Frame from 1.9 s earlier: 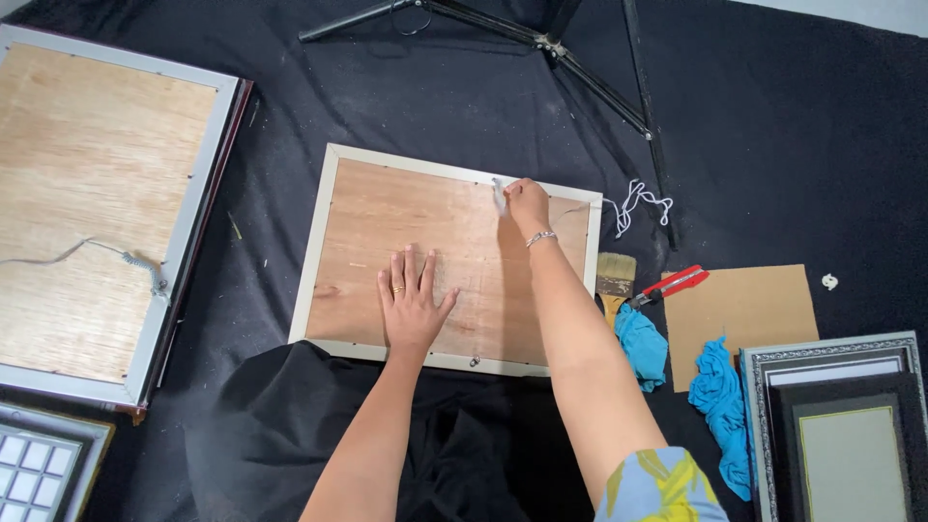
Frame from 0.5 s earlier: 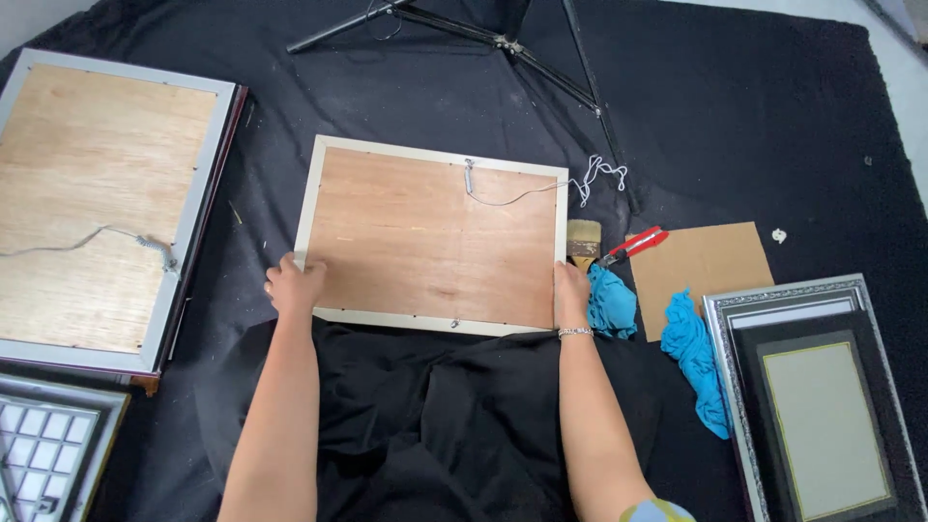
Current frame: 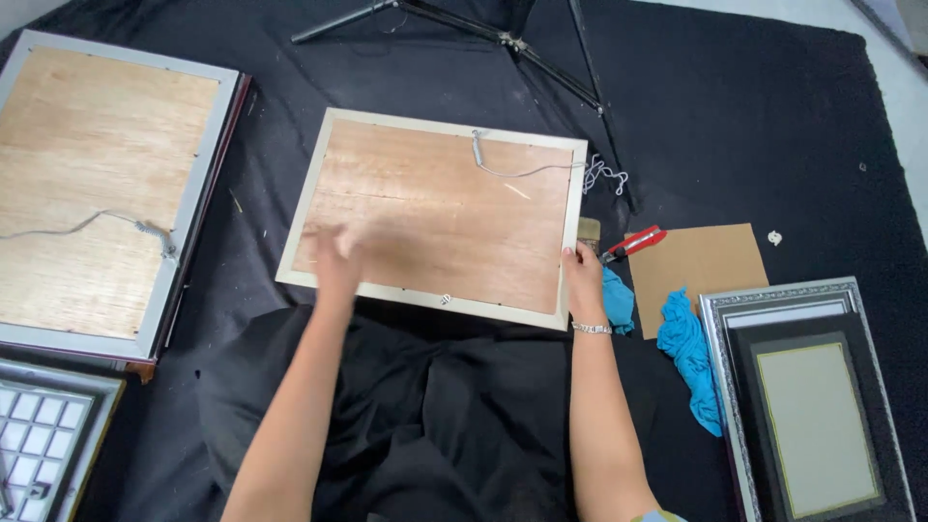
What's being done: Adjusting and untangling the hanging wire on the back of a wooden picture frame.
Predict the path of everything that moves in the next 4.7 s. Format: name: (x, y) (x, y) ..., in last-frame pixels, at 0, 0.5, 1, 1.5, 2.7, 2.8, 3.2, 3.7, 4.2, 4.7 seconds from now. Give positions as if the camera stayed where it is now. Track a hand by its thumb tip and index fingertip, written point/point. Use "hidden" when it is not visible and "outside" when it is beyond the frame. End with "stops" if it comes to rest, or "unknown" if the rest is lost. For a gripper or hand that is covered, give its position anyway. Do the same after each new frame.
cream wooden picture frame: (438, 218) (429, 219) (422, 222) (444, 227) (494, 214) (493, 216) (492, 216) (465, 202) (429, 199) (426, 201)
left hand: (361, 246)/(343, 226) (420, 277)/(430, 286) (412, 284)/(427, 294) (412, 283)/(425, 289) (411, 194)/(410, 190) (414, 197)/(412, 190) (410, 204)/(395, 189) (430, 319)/(425, 320) (360, 273)/(319, 282) (348, 271)/(324, 279)
right hand: (568, 246)/(570, 241) (562, 255)/(560, 255) (508, 148)/(516, 131) (478, 152)/(504, 137) (576, 242)/(580, 253) (576, 247)/(580, 257) (570, 247)/(573, 248) (527, 226)/(538, 224) (468, 230)/(490, 230) (605, 105)/(585, 126)

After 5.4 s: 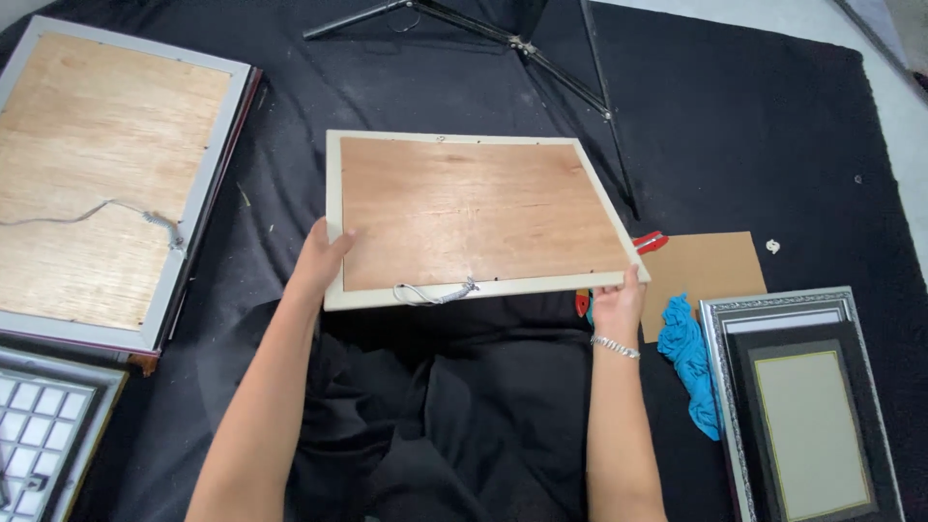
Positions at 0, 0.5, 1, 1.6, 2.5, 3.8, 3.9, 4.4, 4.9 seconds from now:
cream wooden picture frame: (471, 215) (483, 220) (484, 209) (477, 200) (479, 209) (449, 203) stops
white hanging cord: (435, 294) (435, 294) (435, 294) (435, 294) (458, 263) (413, 184) (410, 181) (404, 182) (402, 192)
paint brush with wooden handle: (583, 302) (583, 302) (583, 302) (583, 302) (583, 302) (583, 302) (613, 263) (608, 251) (598, 254)
left hand: (360, 229)/(337, 217) (368, 223)/(351, 212) (357, 218)/(345, 201) (513, 287)/(514, 284) (417, 194)/(419, 182) (406, 268)/(402, 265) (406, 276)/(400, 265) (415, 280)/(406, 267) (411, 287)/(406, 266)
right hand: (638, 260)/(635, 260) (623, 287)/(618, 290) (572, 274)/(545, 278) (562, 263)/(536, 270) (547, 274)/(530, 281) (569, 272)/(563, 283) (575, 280)/(587, 276) (589, 275)/(612, 272) (444, 287)/(445, 279)

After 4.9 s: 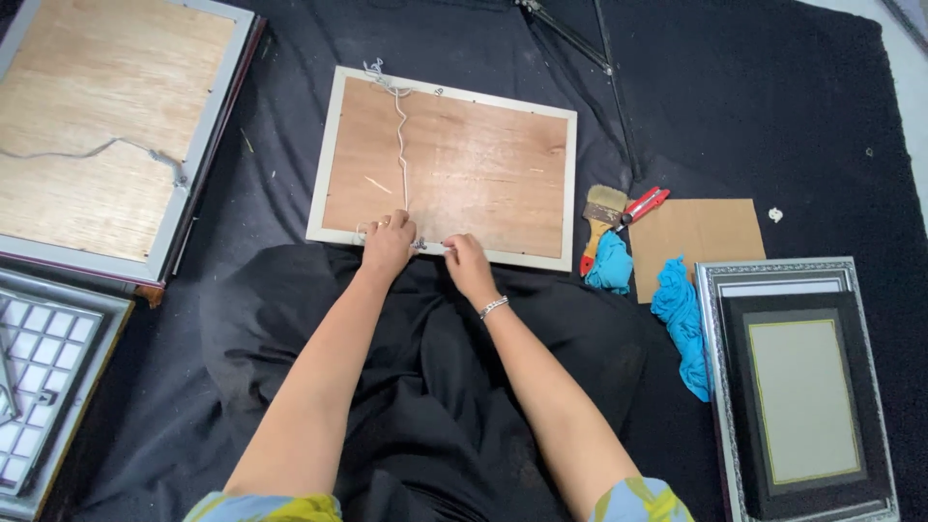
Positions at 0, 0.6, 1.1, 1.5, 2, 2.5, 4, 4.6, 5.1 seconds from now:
left hand: (414, 254)/(408, 232) (418, 244)/(414, 241) (422, 244)/(414, 240) (423, 239)/(416, 237) (423, 238)/(415, 237) (412, 238)/(406, 239) stops
right hand: (445, 253)/(446, 244) (427, 246)/(428, 240) (424, 247)/(425, 244) (426, 241)/(428, 248) (437, 228)/(433, 237) (427, 247)/(423, 239) (424, 247)/(423, 239) (438, 231)/(429, 239) (424, 242)/(427, 245)

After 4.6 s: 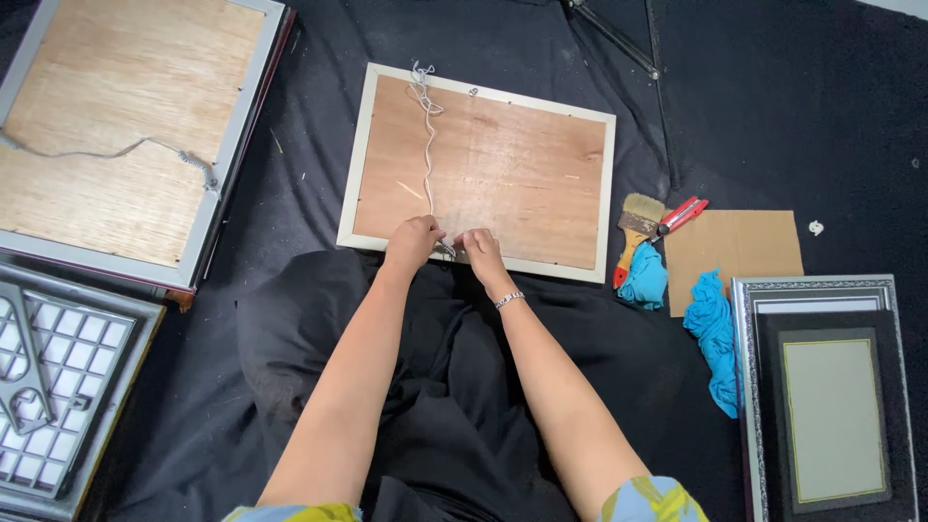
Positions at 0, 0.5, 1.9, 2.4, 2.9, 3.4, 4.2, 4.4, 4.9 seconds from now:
right hand: (465, 233)/(455, 240) (450, 245)/(452, 247) (456, 244)/(458, 245) (476, 227)/(463, 232) (452, 245)/(455, 242) stops

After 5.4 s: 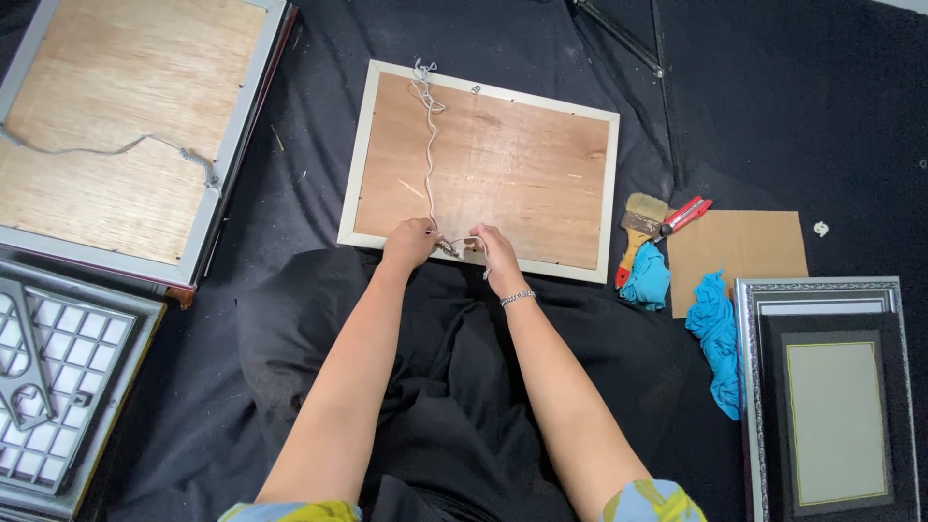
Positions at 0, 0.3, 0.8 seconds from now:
right hand: (481, 225)/(468, 231) (453, 240)/(455, 230) (457, 234)/(456, 240)

